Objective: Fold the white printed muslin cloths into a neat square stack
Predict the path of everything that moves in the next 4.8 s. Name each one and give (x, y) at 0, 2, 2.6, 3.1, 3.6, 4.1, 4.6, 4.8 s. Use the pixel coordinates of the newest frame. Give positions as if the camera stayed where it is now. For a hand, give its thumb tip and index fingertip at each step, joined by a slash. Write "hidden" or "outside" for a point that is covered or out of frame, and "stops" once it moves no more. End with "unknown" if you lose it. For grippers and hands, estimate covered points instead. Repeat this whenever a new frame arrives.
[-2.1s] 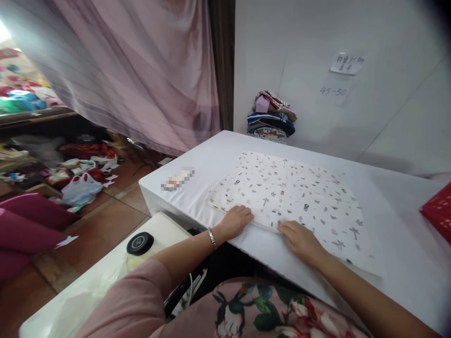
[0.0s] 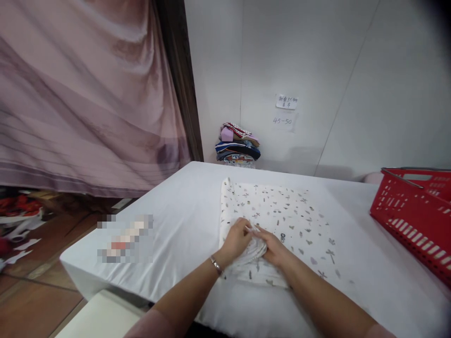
white printed muslin cloth: (275, 223) (296, 230) (292, 234) (291, 228) (282, 229) (251, 229) (248, 227) (251, 218)
left hand: (248, 233)/(251, 229) (307, 182)/(302, 177) (265, 219)/(259, 215) (263, 235)/(252, 221) (243, 232)/(238, 217) (215, 209)/(211, 215) (215, 211)/(209, 218) (218, 194)/(213, 198)
right hand: (254, 232)/(250, 227) (346, 266)/(341, 248) (353, 274)/(346, 251) (344, 281)/(346, 263) (320, 290)/(322, 264) (308, 207)/(306, 205) unknown

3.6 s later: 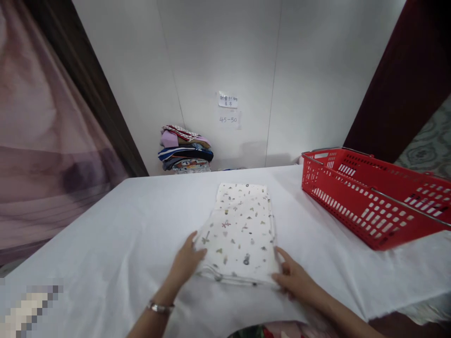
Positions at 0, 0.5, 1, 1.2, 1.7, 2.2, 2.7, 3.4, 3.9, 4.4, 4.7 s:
white printed muslin cloth: (240, 230) (211, 241) (209, 239) (211, 228) (220, 210) (222, 218) (221, 221) stops
left hand: (202, 248)/(195, 233) (164, 235)/(159, 245) (165, 237)/(158, 248) (167, 214)/(161, 221) (187, 223)/(177, 215) (173, 258)/(179, 248) (215, 249)/(217, 245) (226, 241)/(229, 243) (228, 241)/(229, 242) (227, 241)/(227, 245) (228, 244)/(228, 247)
right hand: (276, 274)/(276, 248) (260, 200)/(259, 198) unknown

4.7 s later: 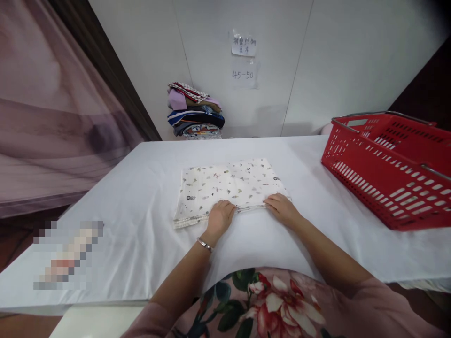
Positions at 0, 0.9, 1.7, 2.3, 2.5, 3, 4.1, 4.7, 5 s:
left hand: (235, 208)/(236, 210) (238, 209)/(238, 208) (240, 205)/(240, 206) (240, 208)/(240, 204) (239, 206)/(240, 205) (239, 209)/(241, 208) (242, 203)/(242, 201) (240, 209)/(243, 205) (242, 212)/(245, 204)
right hand: (268, 205)/(262, 203) (275, 205)/(270, 203) (278, 207)/(271, 200) (278, 204)/(272, 200) (276, 199)/(271, 199) (280, 203)/(272, 201) (286, 183)/(278, 179) (289, 198)/(280, 195) (290, 199)/(280, 193)

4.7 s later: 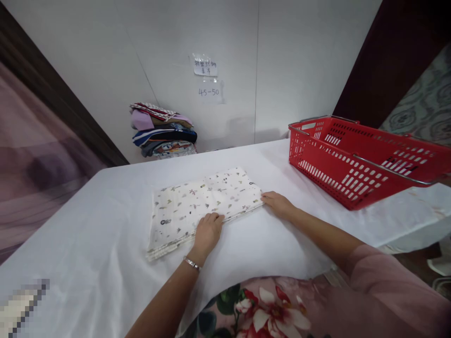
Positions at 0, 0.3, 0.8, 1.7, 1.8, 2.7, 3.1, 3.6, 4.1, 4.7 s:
left hand: (220, 223)/(224, 218) (223, 226)/(225, 217) (262, 225)/(262, 209) (264, 225)/(262, 211) (264, 225)/(262, 210) (222, 229)/(226, 219) (209, 229)/(211, 223) (209, 227)/(210, 227) (209, 228)/(212, 225) (216, 228)/(218, 229)
right hand: (266, 202)/(259, 201) (267, 202)/(258, 199) (247, 178)/(246, 180) (236, 174)/(237, 167) (236, 186)/(235, 176) (246, 209)/(240, 209) (230, 218)/(226, 219) (228, 222)/(223, 220) (227, 217)/(223, 218) (226, 218)/(222, 217)

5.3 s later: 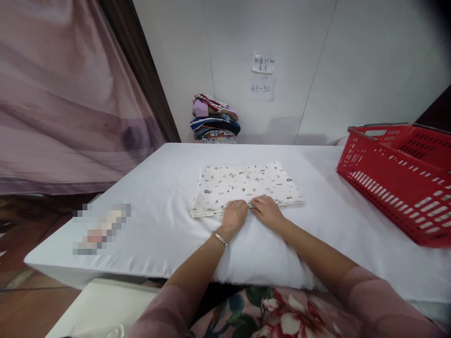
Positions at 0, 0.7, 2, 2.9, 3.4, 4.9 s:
left hand: (247, 208)/(248, 210) (218, 211)/(225, 209) (192, 208)/(197, 202) (192, 215)/(197, 209) (195, 213)/(196, 209) (196, 212)/(195, 209)
right hand: (252, 208)/(249, 206) (251, 208)/(248, 208) (242, 211)/(238, 209) (234, 211)/(230, 210) (198, 209)/(202, 214) (199, 205)/(199, 210)

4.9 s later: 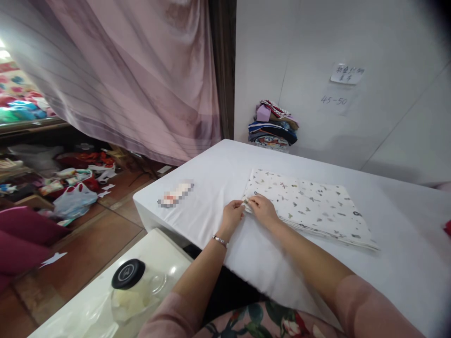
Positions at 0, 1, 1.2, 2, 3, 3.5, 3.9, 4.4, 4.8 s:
white printed muslin cloth: (305, 204) (305, 204) (304, 204) (302, 204) (298, 201) (298, 199) (301, 198) (299, 197) (294, 196)
left hand: (245, 206)/(244, 203) (244, 206)/(241, 208) (244, 206)/(242, 209) (244, 206)/(240, 205) (242, 206)/(238, 203) (243, 205)/(242, 199) (268, 213)/(270, 213) (268, 212)/(268, 216) (266, 213)/(265, 215)
right hand: (250, 201)/(248, 206) (251, 202)/(249, 201) (251, 201)/(249, 201) (252, 202)/(249, 202) (300, 236)/(293, 223) (397, 264)/(385, 254) (304, 225)/(297, 224) (299, 221)/(293, 223) (305, 226)/(298, 224)

